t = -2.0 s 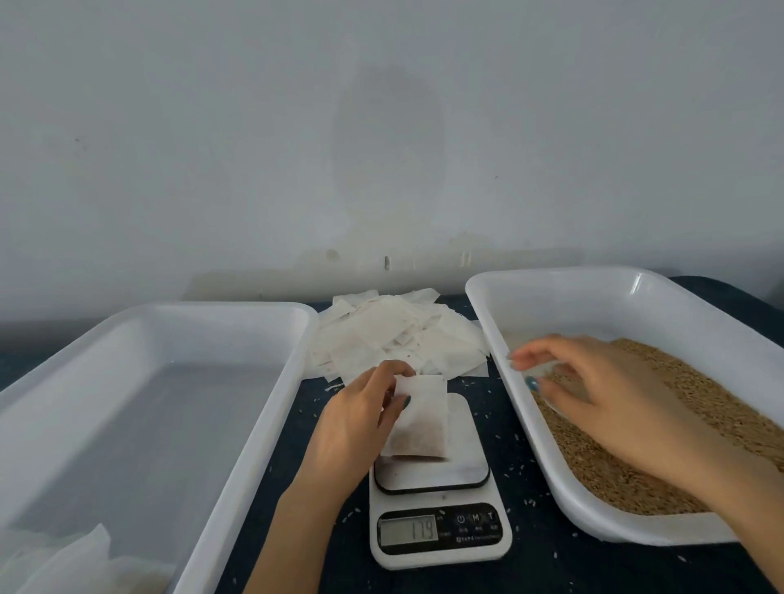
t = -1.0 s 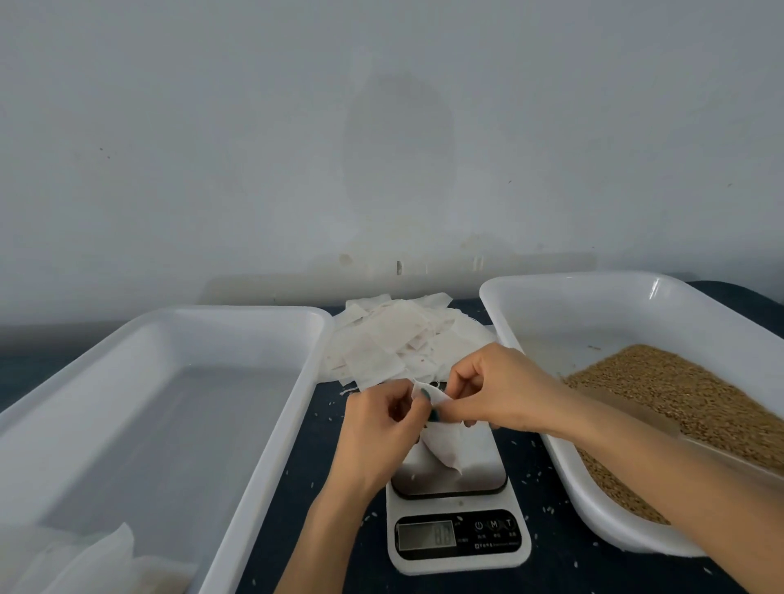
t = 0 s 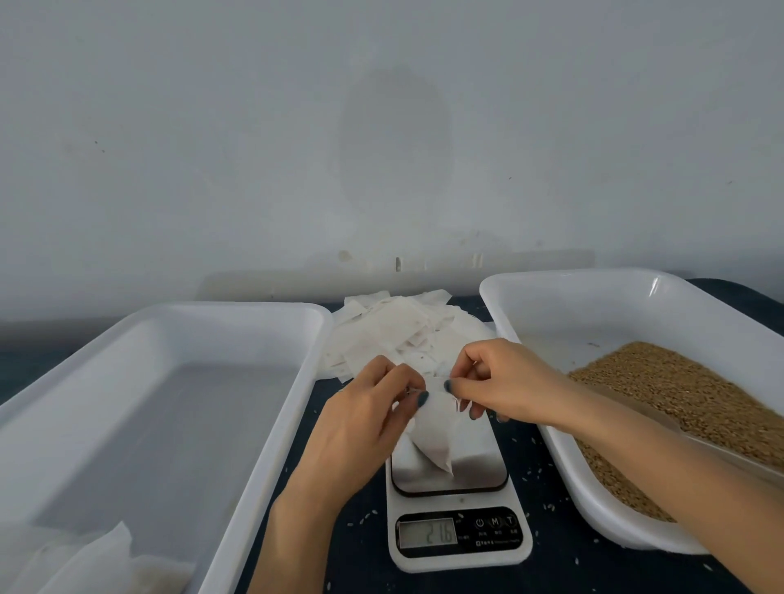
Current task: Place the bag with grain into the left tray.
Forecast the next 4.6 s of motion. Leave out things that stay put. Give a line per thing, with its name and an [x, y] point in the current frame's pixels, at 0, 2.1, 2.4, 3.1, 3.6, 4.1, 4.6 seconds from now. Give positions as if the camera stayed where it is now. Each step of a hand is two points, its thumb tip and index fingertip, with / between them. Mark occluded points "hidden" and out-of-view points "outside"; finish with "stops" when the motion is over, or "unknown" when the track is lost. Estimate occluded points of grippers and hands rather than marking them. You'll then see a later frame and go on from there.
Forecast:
clear plastic scoop: [649, 420] hidden hidden [501, 334] [486, 333] [508, 337] hidden

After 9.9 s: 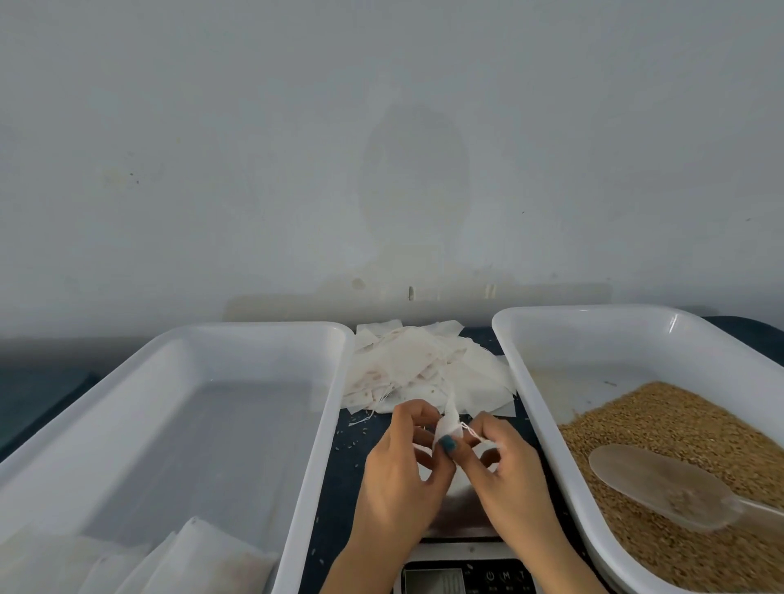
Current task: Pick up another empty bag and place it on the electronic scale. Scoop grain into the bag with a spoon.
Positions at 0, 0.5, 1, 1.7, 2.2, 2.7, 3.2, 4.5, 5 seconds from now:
small white drawstring bag: [450, 425] [453, 439] [456, 437] [436, 436] [445, 440] [427, 442] hidden hidden hidden
left hand: [456, 441]/[447, 418] [453, 453]/[443, 427] [448, 441]/[440, 423] [422, 435]/[417, 418] [489, 510]/[450, 394] [433, 461]/[438, 437] unknown
right hand: [446, 438]/[455, 449] [453, 439]/[464, 451] [454, 442]/[460, 434] [459, 460]/[445, 432] [457, 460]/[450, 454] [469, 467]/[446, 452] unknown

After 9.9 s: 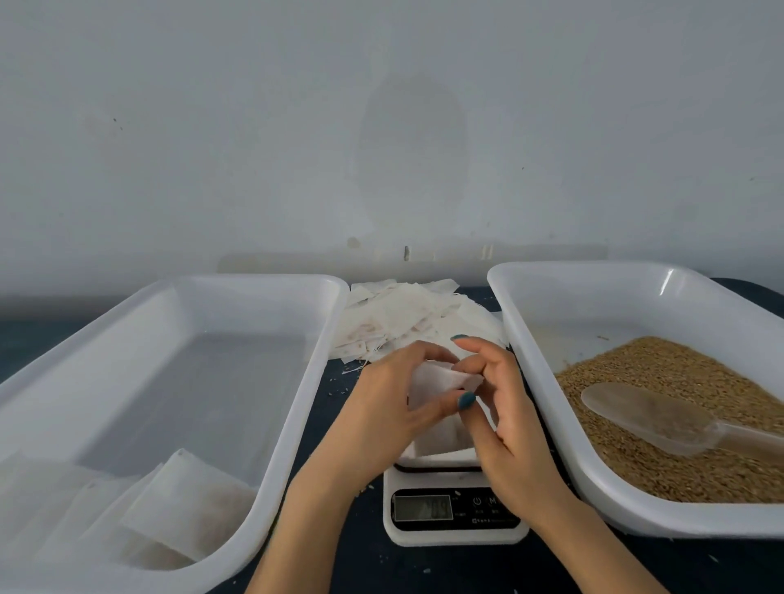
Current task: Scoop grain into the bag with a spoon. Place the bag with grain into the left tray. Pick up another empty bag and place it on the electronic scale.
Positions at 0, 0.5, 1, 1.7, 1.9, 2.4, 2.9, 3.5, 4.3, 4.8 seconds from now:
small white drawstring bag: [439, 404] [249, 428] [167, 522] stops
small white drawstring bag: hidden hidden hidden hidden hidden [384, 333] [450, 342] [435, 351] [432, 333] [430, 331]
left hand: [473, 393]/[458, 354] [240, 398]/[229, 390] [175, 476]/[163, 424] [428, 353]/[419, 365] [424, 351]/[413, 384] [388, 332]/[387, 318] [434, 354]/[416, 337] [428, 367]/[430, 354] [441, 365]/[437, 363] [446, 365]/[437, 346]
right hand: [460, 398]/[457, 341] [436, 406]/[415, 397] [445, 407]/[424, 401] [464, 404]/[447, 381] [462, 407]/[445, 385] [451, 377]/[451, 346] [470, 335]/[463, 336] [429, 365]/[431, 346] [451, 358]/[447, 343] [451, 354]/[454, 339]

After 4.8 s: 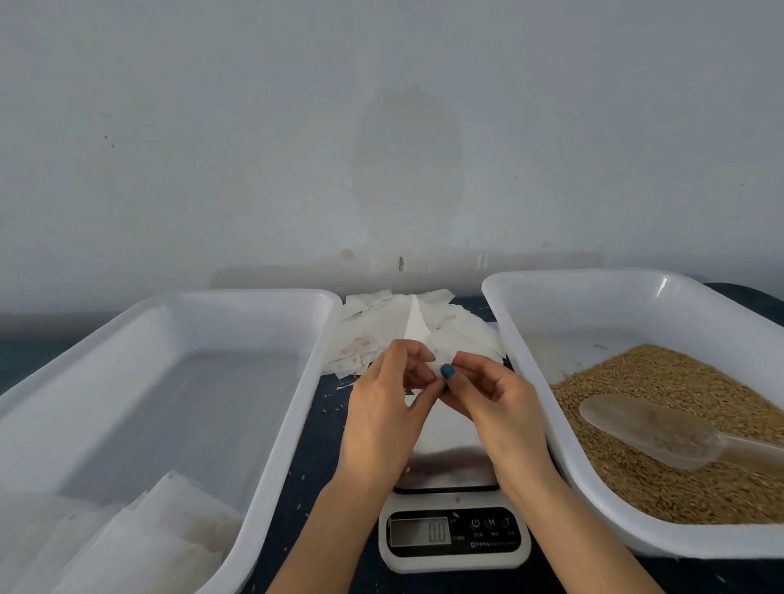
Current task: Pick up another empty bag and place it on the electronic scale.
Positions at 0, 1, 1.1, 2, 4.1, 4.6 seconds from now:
clear plastic scoop: [679, 437] [679, 437] [679, 437] [679, 437] hidden [651, 398]
small white drawstring bag: [424, 345] [442, 365] [439, 364] [436, 390] [403, 377] [408, 383]
left hand: [440, 380]/[431, 361] [436, 375]/[437, 346] [430, 373]/[429, 346] [441, 420]/[439, 341] [418, 392]/[402, 373] [420, 397]/[408, 384]
right hand: [446, 369]/[448, 354] [440, 369]/[442, 376] [433, 373]/[439, 379] [438, 374]/[430, 375] unknown

